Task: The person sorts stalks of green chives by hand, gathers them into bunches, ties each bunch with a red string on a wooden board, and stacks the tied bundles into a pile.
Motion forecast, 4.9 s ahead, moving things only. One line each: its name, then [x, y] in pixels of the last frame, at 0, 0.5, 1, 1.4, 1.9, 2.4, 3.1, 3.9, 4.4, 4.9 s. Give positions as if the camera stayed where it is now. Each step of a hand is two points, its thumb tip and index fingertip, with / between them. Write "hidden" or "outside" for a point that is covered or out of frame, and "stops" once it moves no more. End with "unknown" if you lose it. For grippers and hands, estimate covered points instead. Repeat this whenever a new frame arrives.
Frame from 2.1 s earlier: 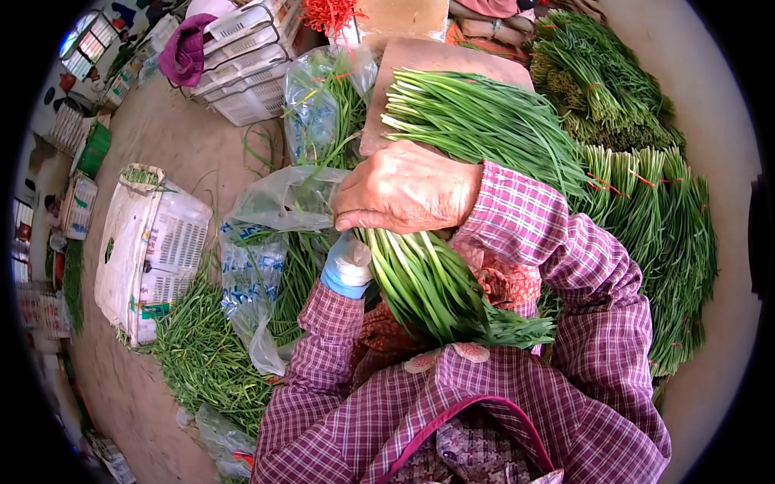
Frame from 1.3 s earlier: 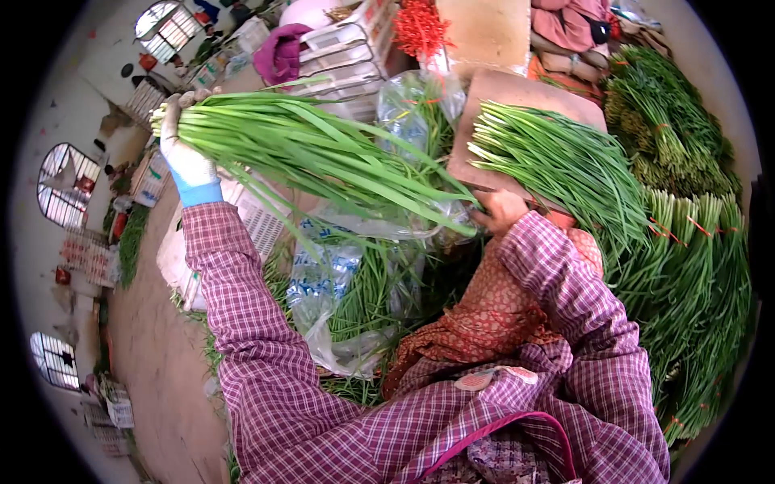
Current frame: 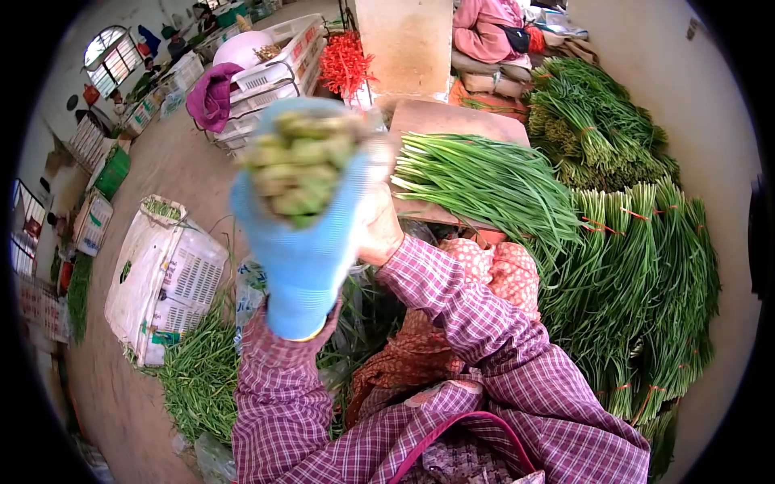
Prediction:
handful of green chives: [300, 163] [388, 271] [402, 290] [399, 290] [403, 286] [408, 292] [412, 289] [408, 285] [391, 288] [401, 184]
left hand: [373, 164]/[340, 124] [504, 312]/[505, 309] [520, 342]/[525, 327] [515, 346]/[527, 327] [517, 345]/[525, 327] [509, 354]/[513, 346] [510, 348]/[505, 349] [505, 345]/[514, 338] [472, 316]/[466, 305] [396, 140]/[370, 105]
right hand: [310, 228]/[326, 156] [465, 210]/[460, 199] [439, 282]/[437, 278] [434, 289]/[437, 277] [448, 278]/[452, 276] [417, 229]/[407, 239] [404, 238]/[410, 233] [366, 227]/[371, 219] [387, 201]/[396, 172] [404, 209]/[417, 135]

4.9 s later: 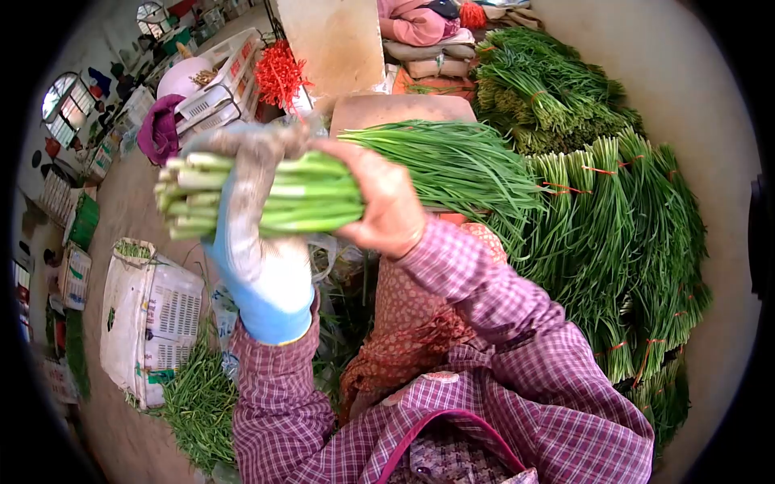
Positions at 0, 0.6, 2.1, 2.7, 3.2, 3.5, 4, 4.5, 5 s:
handful of green chives: [297, 194] [438, 78] hidden hidden hidden hidden hidden hidden hidden
left hand: [258, 157]/[235, 128] [387, 218]/[393, 151] [388, 185]/[394, 129] [384, 196]/[394, 133] [384, 176]/[394, 124] stops
right hand: [323, 214]/[315, 138] [452, 93]/[444, 66] [423, 202]/[424, 194] [418, 211]/[423, 205] [380, 247]/[385, 248] [414, 219]/[407, 209] [417, 193]/[430, 194] [426, 197]/[438, 193] [429, 194]/[435, 185]

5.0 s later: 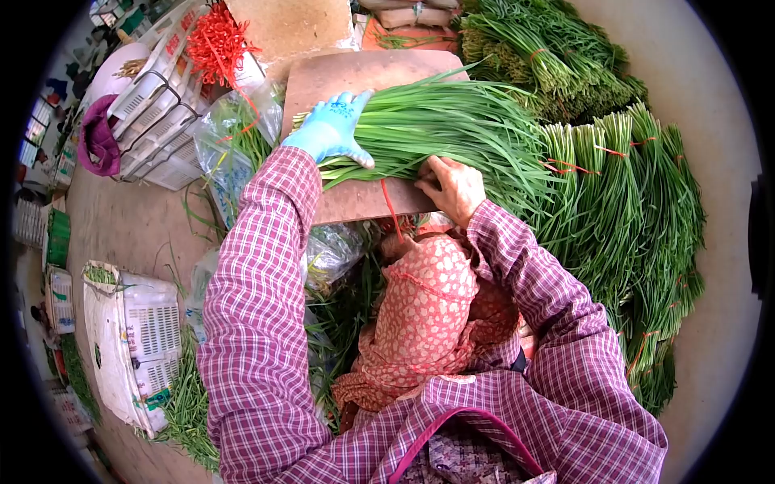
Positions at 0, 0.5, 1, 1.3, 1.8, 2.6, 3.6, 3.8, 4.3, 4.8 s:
red tying string: [390, 206] [390, 206] [390, 206] [390, 206] [390, 206] [390, 206] hidden hidden [367, 123] [371, 113]
left hand: [365, 165]/[371, 89] [366, 166]/[368, 90] [368, 157]/[369, 90] [366, 154]/[367, 90] [367, 157]/[369, 91] [364, 177]/[372, 93] [359, 162]/[372, 90] [357, 158]/[372, 91] [361, 151]/[353, 88] [368, 172]/[360, 105]
right hand: [421, 186]/[427, 173] [417, 169]/[424, 158] [388, 189]/[405, 184] [355, 184]/[352, 178] [347, 343]/[340, 330] [384, 181]/[391, 170] [363, 215]/[353, 208] [329, 206]/[324, 197] [369, 121]/[371, 119] [370, 116]/[372, 107]

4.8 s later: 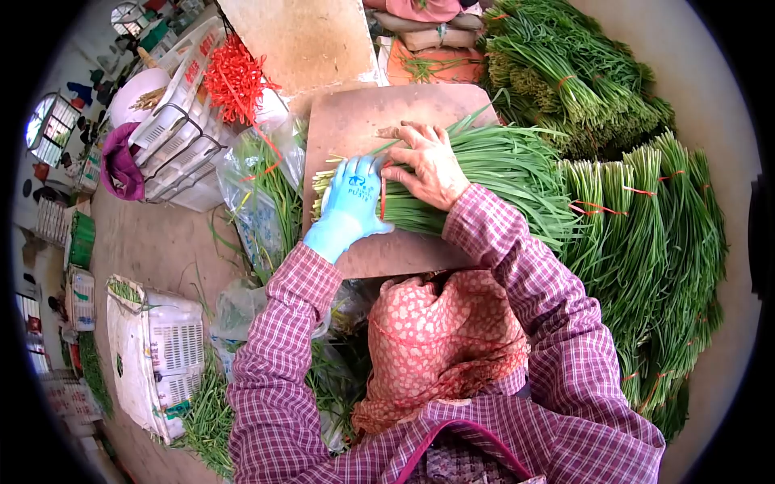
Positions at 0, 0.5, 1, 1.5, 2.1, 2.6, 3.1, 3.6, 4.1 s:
large bunch of green chives: [446, 181] [447, 192] [455, 195] [453, 194] [449, 193] [446, 196] [456, 192] [459, 193] [454, 200]
red tying string: [383, 198] [387, 207] [393, 214] [393, 213] [394, 212] [391, 213] [394, 212] [396, 215] [389, 223]
left hand: [389, 226]/[380, 156] [362, 119]/[359, 111] [383, 161]/[369, 163] [395, 146]/[385, 147] [358, 126]/[357, 126] [238, 120]/[229, 118] [416, 152]/[387, 147] [416, 151]/[401, 158] [405, 160]/[393, 155]
right hand: [388, 174]/[391, 162] [393, 186]/[396, 181] [396, 205]/[398, 197] unknown

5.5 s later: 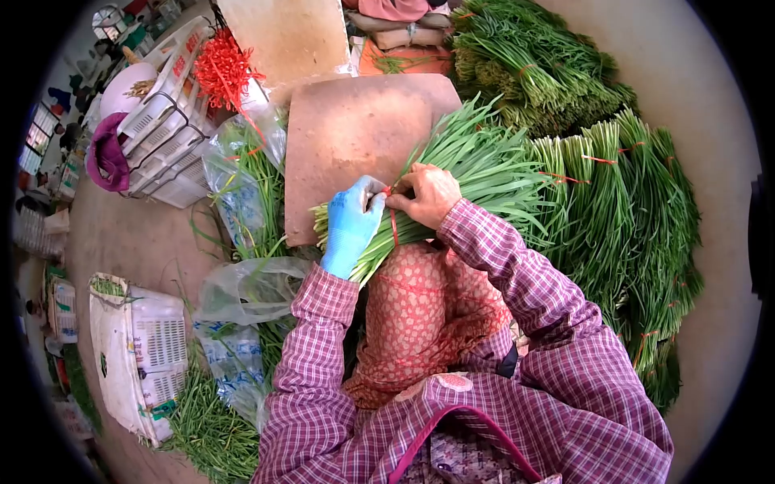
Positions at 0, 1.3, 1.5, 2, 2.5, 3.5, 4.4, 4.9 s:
large bunch of green chives: [438, 191] [433, 190] [450, 187] [454, 173] [459, 177] [459, 177] [390, 273] [279, 30]
red tying string: [392, 215] hidden hidden [380, 205] [380, 202] hidden hidden [334, 114]
left hand: [382, 192]/[380, 189] [398, 223]/[386, 197] [394, 222]/[380, 199] [386, 234]/[358, 159] [386, 227]/[360, 165] [375, 185]/[363, 176] [342, 219]/[383, 197] [297, 114]/[297, 102]
right hand: [391, 201]/[403, 194] [391, 203]/[400, 194] [393, 204]/[397, 195] [372, 168]/[377, 162] [373, 160]/[381, 156] [383, 165]/[383, 160] [411, 349]/[398, 333] [392, 20]/[385, 30]

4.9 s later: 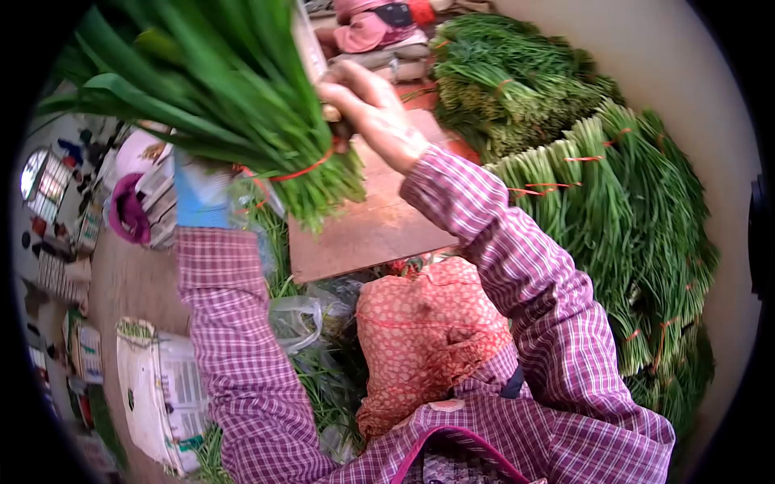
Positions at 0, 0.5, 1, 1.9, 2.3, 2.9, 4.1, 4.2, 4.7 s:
large bunch of green chives: [248, 109] [273, 164] [377, 163] [389, 199] [382, 195] [400, 195] [418, 202] [429, 203] [557, 243]
red tying string: [303, 169] [332, 179] [355, 188] hidden hidden [376, 210] [358, 218] [365, 214] [521, 235]
left hand: [278, 172]/[281, 160] [341, 214]/[337, 202] [353, 163]/[345, 156] [373, 243]/[348, 198] [376, 234]/[352, 200] [371, 234]/[355, 191] [368, 237]/[355, 189] [363, 231]/[354, 182] [497, 229]/[540, 191]
right hand: [319, 90]/[321, 97] [359, 170]/[356, 174] [373, 187]/[371, 191] [355, 164]/[353, 166] [373, 191]/[375, 196] [386, 232]/[402, 223] [356, 270]/[363, 265] [378, 268]/[392, 245] [525, 265]/[565, 203]

